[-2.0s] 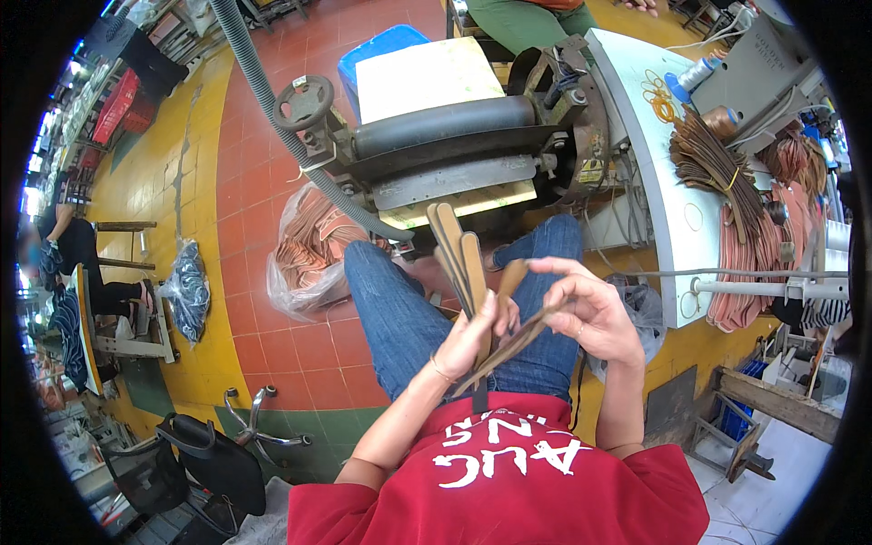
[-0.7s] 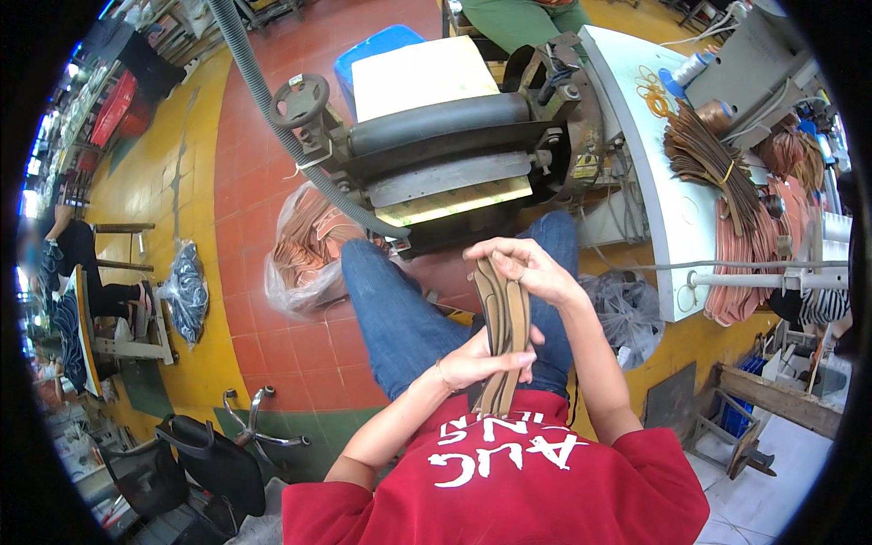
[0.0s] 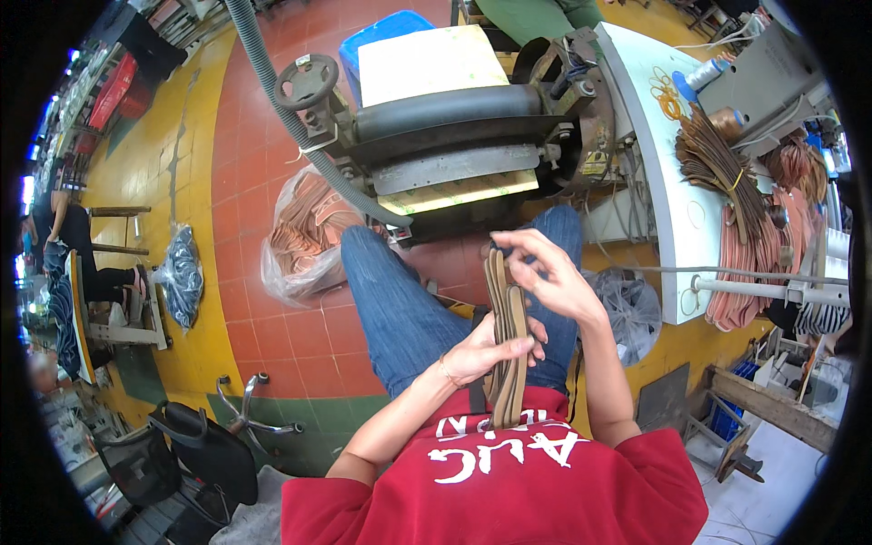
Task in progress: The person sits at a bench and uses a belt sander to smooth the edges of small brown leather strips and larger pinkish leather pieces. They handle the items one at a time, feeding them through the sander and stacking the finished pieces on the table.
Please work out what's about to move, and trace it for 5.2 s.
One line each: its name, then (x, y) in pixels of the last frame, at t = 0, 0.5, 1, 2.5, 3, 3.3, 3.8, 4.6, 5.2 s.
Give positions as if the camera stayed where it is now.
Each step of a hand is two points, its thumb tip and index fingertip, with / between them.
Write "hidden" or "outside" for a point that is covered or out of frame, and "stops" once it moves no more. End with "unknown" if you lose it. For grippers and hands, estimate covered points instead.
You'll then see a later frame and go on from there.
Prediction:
bundle of brown leather strips: (508, 334) (509, 347) (515, 346) (516, 329) (527, 315) (568, 321) (746, 77) (644, 50) (818, 172)
left hand: (527, 341)/(536, 314) (534, 345)/(538, 334) (501, 319)/(536, 343) (528, 333)/(539, 345) (526, 323)/(519, 316) (537, 311)/(528, 302) (630, 13)/(625, 19) outside (690, 90)/(687, 82)
right hand: (509, 273)/(499, 244) (542, 336)/(542, 308) (550, 340)/(532, 253) (543, 314)/(528, 278) (498, 282)/(498, 268) (543, 250)/(543, 223) (642, 202)/(677, 194) (746, 326)/(782, 308) (751, 297)/(776, 276)

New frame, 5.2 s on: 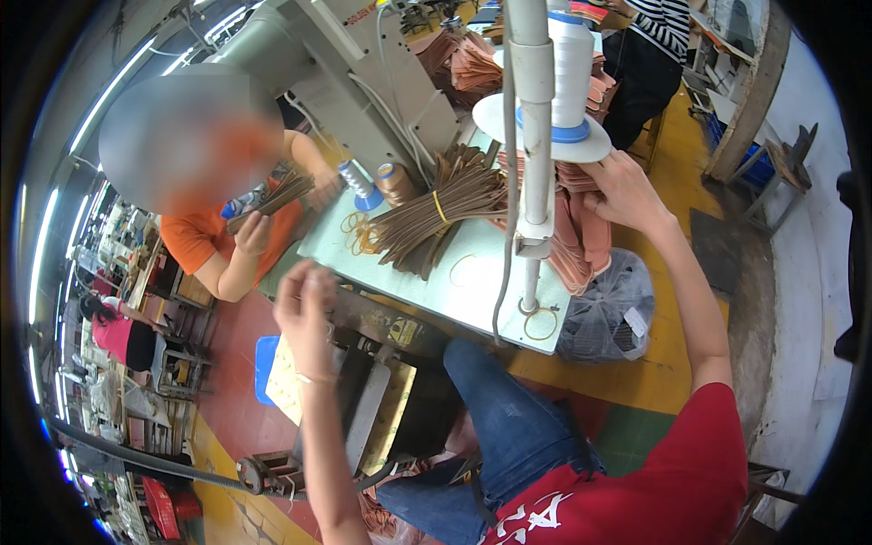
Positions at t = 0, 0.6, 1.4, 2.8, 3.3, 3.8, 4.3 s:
stack of long pink leather pieces: (570, 229) (570, 216) (584, 245) (445, 410) (367, 435) (624, 336) (570, 200)
stack of short notched pink leather pieces: hidden (594, 184) (644, 211) (582, 385) (644, 304) (737, 304) (710, 320)
left hand: (317, 278)/(317, 265) (604, 280)/(588, 219) (601, 244)/(559, 221) (451, 428)/(431, 402) (329, 471)/(334, 432) (635, 331)/(613, 294) (548, 169)/(513, 195)
right hand: (592, 198)/(578, 152) (587, 185)/(596, 146) (661, 260)/(692, 209) (587, 417)/(599, 357) (678, 325)/(646, 301) (746, 329)/(734, 294) (734, 336)/(728, 313)

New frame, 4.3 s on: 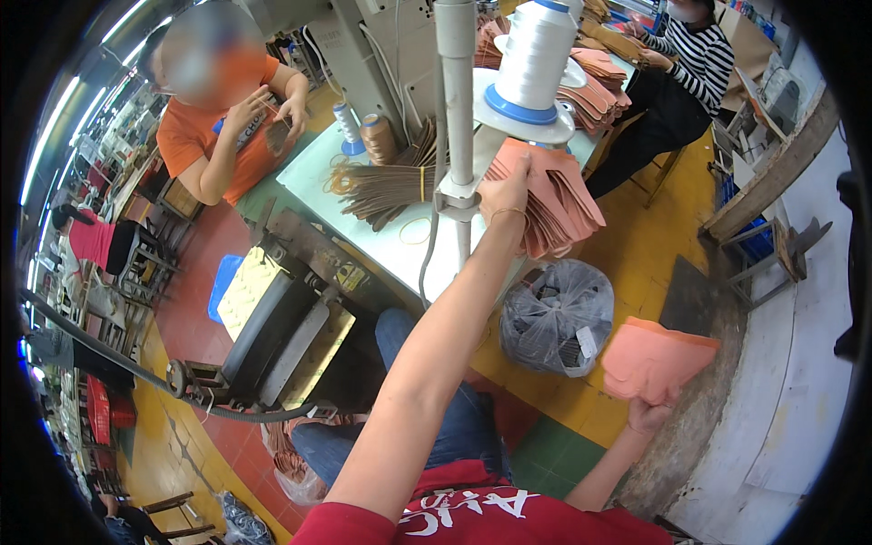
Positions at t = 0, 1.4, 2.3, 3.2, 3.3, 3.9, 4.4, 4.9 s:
stack of long pink leather pieces: (545, 198) (519, 179) stops
stack of short notched pink leather pieces: (657, 361) (322, 451) (349, 429) (372, 415) (375, 422) (371, 478) (371, 451) (340, 442)
left hand: (529, 159)/(491, 177) (297, 462)/(328, 414) (324, 426)/(319, 402) (338, 443)/(341, 425) (341, 448)/(351, 428) (356, 445)/(382, 441) (347, 437)/(375, 425) (336, 449)/(349, 430)
right hand: (676, 385)/(677, 360) (420, 361)/(425, 374) (359, 447)/(354, 392) (413, 374)/(402, 371) (415, 388)/(405, 387) (363, 457)/(341, 445) (366, 451)/(360, 406) (336, 432)/(331, 403)

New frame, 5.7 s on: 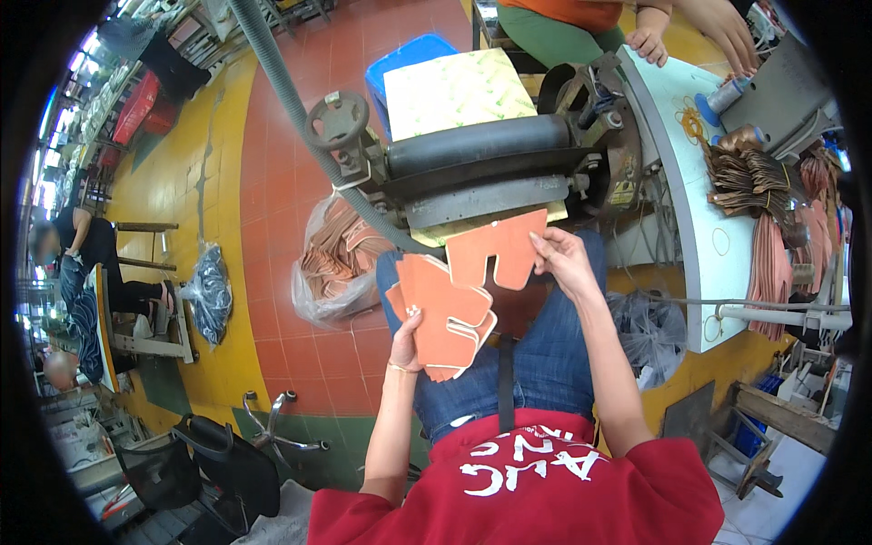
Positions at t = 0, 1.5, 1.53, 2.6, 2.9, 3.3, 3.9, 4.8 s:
stack of short notched pink leather pieces: (439, 316) (421, 331) (424, 332) (435, 340) (455, 345) (477, 344) (474, 300) (420, 310)
notched pink leather piece: (496, 247) (526, 320) (527, 318) (481, 253) (514, 219) hidden hidden (540, 44)
left hand: (415, 315)/(432, 296) (398, 321)/(422, 299) (404, 321)/(428, 299) (418, 341)/(437, 314) (430, 342)/(447, 318) (449, 349)/(469, 324) (458, 304)/(475, 291) (394, 313)/(407, 292)
right hand: (533, 238)/(530, 242) (480, 310)/(480, 297) (480, 308)/(480, 294) (464, 249)/(462, 241) (491, 218)/(481, 218) (503, 207)/(510, 198) (501, 308)/(519, 274) (531, 205)/(527, 201)

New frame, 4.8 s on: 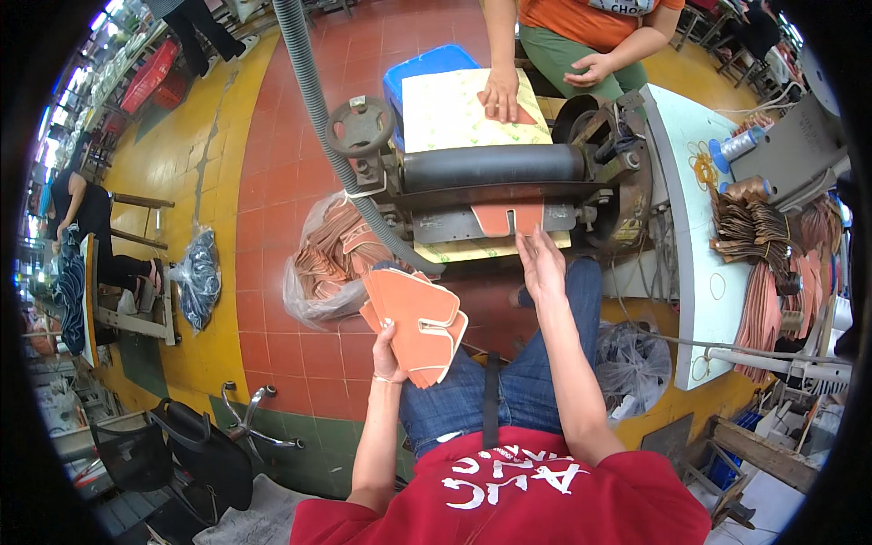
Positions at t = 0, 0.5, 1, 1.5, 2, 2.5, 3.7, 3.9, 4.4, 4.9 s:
stack of short notched pink leather pieces: (416, 324) (459, 318) (468, 315) (443, 309) (446, 319) (456, 314) (467, 314) (469, 310) (471, 305) (453, 313)
notched pink leather piece: (508, 217) (490, 140) (490, 140) (490, 140) (490, 140) hidden hidden hidden hidden hidden
notched pink leather piece: hidden hidden hidden (512, 253) (493, 141) stops
left hand: (390, 325)/(404, 304) (440, 319)/(453, 304) unknown
right hand: (537, 231)/(533, 226) (494, 317)/(508, 288) (507, 301)/(515, 290) (535, 269)/(531, 270) (513, 257)/(526, 256) (495, 303)/(507, 287) (495, 306)/(509, 284) (497, 306)/(509, 291) (507, 301)/(514, 289) (536, 247)/(533, 246)

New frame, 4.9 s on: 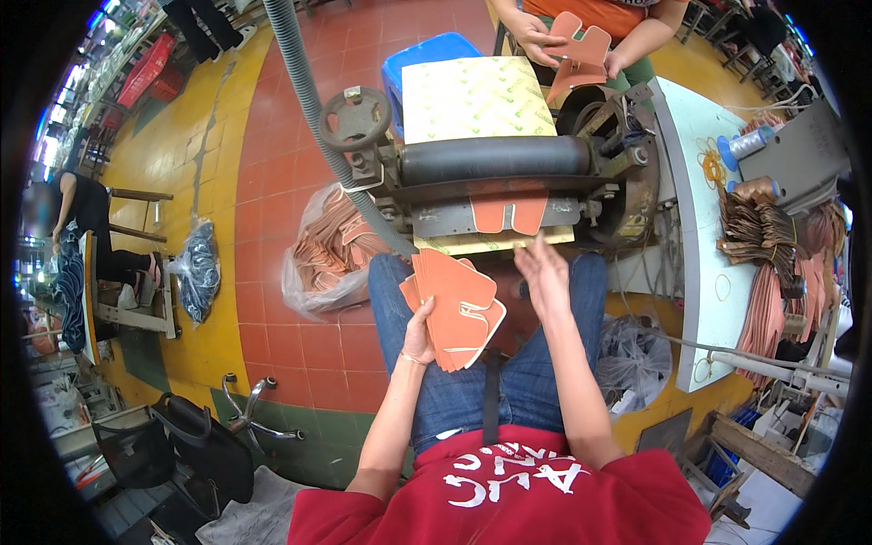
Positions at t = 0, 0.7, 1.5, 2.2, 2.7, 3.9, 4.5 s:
stack of short notched pink leather pieces: (454, 308) (449, 308) (465, 322) (455, 307) (458, 314) (448, 310) (463, 309)
notched pink leather piece: hidden (475, 292) (483, 300) (504, 248) (495, 134) (495, 134) hidden
notched pink leather piece: hidden hidden hidden hidden hidden (514, 236) (496, 129)
left hand: (428, 299)/(445, 287) (440, 303)/(456, 291) (435, 334)/(459, 313) (437, 302)/(451, 287) (440, 313)/(453, 297) (428, 299)/(443, 288) (441, 298)/(458, 289)
right hand: (539, 241)/(535, 239) (504, 301)/(505, 297) (534, 279)/(506, 283) (537, 258)/(529, 258) (513, 278)/(520, 263) (541, 240)/(534, 239) (511, 288)/(516, 270)

